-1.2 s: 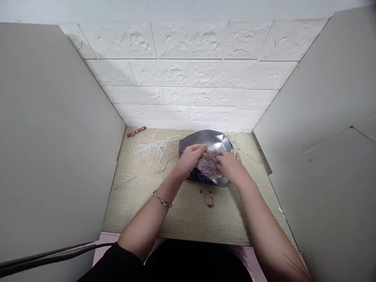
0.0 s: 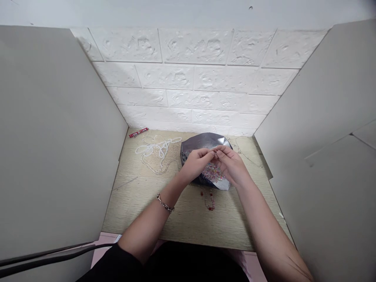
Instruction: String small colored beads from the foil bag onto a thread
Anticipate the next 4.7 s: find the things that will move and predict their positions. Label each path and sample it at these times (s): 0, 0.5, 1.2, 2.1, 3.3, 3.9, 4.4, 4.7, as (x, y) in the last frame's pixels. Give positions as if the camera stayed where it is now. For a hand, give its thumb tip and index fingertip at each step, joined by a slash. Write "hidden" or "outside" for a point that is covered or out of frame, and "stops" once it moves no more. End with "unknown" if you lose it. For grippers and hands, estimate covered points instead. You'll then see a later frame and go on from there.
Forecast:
thin thread with small colored beads: (214, 153) (213, 153) (213, 153) (212, 155) (218, 156) (213, 154) (208, 148) (210, 153)
left hand: (215, 154)/(217, 160) (214, 153)/(216, 159) (214, 154)/(216, 161) (213, 154)/(214, 163) (220, 159)/(221, 166) (216, 152)/(216, 161) (209, 147)/(213, 151) (211, 153)/(213, 159)
right hand: (217, 152)/(217, 150) (216, 152)/(216, 151) (214, 153)/(215, 152) (213, 157)/(212, 156) (222, 153)/(220, 155) (222, 171)/(218, 174) (216, 165)/(214, 164) (220, 151)/(218, 155)

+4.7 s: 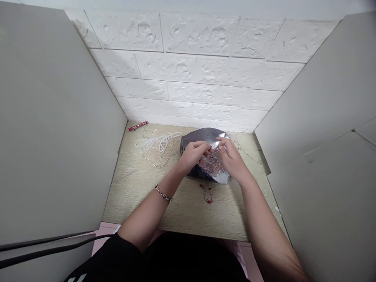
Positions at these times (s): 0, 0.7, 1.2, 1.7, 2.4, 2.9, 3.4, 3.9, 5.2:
thin thread with small colored beads: (210, 147) (214, 147) (214, 147) (215, 148) (215, 148) (215, 148) (215, 149) (215, 150) (217, 152)
left hand: (211, 147)/(212, 153) (214, 148)/(218, 154) (213, 148)/(216, 156) (215, 150)/(217, 159) (212, 152)/(209, 161) (213, 151)/(208, 160) (213, 151)/(207, 160) (213, 153)/(208, 161) (219, 151)/(217, 162)
right hand: (220, 146)/(217, 149) (219, 145)/(218, 144) (220, 144)/(219, 143) (219, 146)/(220, 144) (217, 147)/(218, 145) (217, 147)/(218, 145) (217, 149)/(218, 146) (216, 152)/(217, 150) (218, 153)/(217, 154)

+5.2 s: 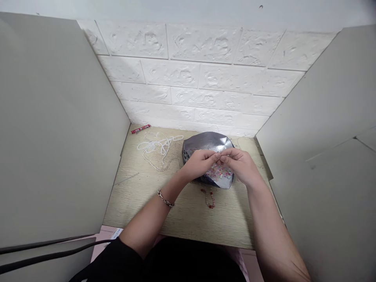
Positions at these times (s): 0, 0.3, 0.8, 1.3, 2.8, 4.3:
thin thread with small colored beads: (220, 157) (218, 155) (217, 154) (219, 154) (190, 158) (193, 160)
left hand: (222, 156)/(219, 166) (220, 153)/(218, 165) (220, 152)/(213, 163) (220, 155)/(218, 162) (182, 136)/(181, 141) (189, 138)/(188, 142)
right hand: (220, 158)/(219, 158) (219, 156)/(218, 158) (219, 155)/(217, 157) (223, 150)/(222, 152) (219, 167)/(210, 166) (206, 154)/(203, 152)

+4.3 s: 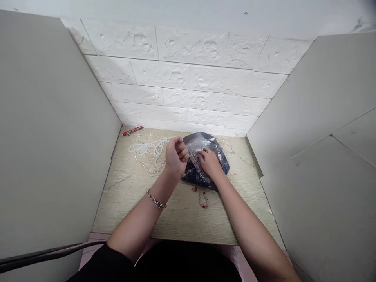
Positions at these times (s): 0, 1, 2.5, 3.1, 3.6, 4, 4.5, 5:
thin thread with small colored beads: (186, 161) (188, 162) (188, 162) (189, 161) (203, 150) (201, 152) (207, 151) (207, 152)
left hand: (181, 139)/(180, 143) (185, 140)/(184, 144) (186, 140)/(184, 143) (186, 139)/(185, 143) (205, 149)/(208, 151) (201, 152)/(200, 158) (206, 154)/(208, 155) (205, 154)/(205, 160)
right hand: (199, 155)/(197, 153) (200, 154)/(197, 155) (198, 157)/(196, 157) (207, 144)/(207, 152) (213, 147)/(210, 144) (212, 148)/(207, 146) (210, 150)/(208, 146) (209, 151)/(205, 149)

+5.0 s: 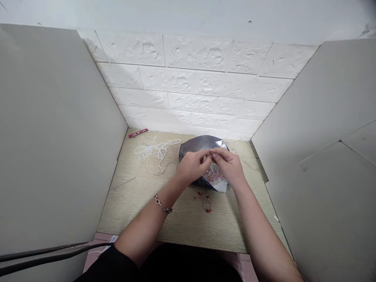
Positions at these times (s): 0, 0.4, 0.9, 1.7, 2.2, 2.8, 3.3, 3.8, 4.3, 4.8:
thin thread with small colored beads: (211, 155) (211, 155) (211, 156) (210, 155) (211, 155) (207, 157) (204, 158) (202, 157) (197, 156) (194, 155)
left hand: (210, 158)/(209, 163) (210, 157)/(210, 164) (213, 156)/(214, 164) (212, 154)/(213, 162) (213, 152)/(211, 162) (208, 153)/(207, 159) (205, 152)/(205, 159) (201, 148)/(202, 154) (199, 146)/(196, 151) (196, 139)/(197, 143)
right hand: (213, 155)/(209, 152) (213, 155)/(209, 152) (213, 156)/(210, 152) (213, 156)/(210, 157) (214, 157)/(210, 159) (231, 148)/(225, 149) (217, 153)/(216, 150) (210, 162)/(206, 159) (211, 158)/(205, 154) (208, 162)/(200, 160)

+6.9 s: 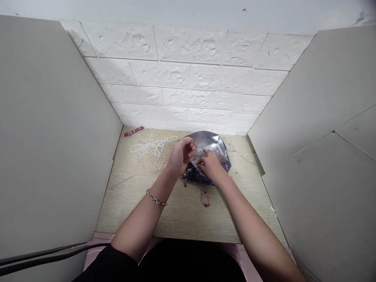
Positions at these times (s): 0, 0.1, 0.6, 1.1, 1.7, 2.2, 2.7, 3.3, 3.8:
thin thread with small colored beads: (191, 155) (191, 155) (190, 154) (190, 152) (194, 149) (204, 149) (200, 152) (199, 155) (205, 148)
left hand: (193, 141)/(191, 146) (193, 141)/(191, 146) (193, 140)/(191, 146) (193, 139)/(194, 143) (196, 143)/(197, 147) (206, 149)/(205, 156) (202, 147)/(210, 151) (206, 146)/(205, 152) (208, 146)/(207, 152)
right hand: (200, 165)/(198, 164) (200, 165)/(198, 164) (201, 158)/(197, 159) (208, 146)/(206, 154) (211, 148)/(208, 149) (209, 149)/(206, 150) (206, 153)/(203, 154) (201, 157)/(198, 160) (213, 145)/(210, 146)

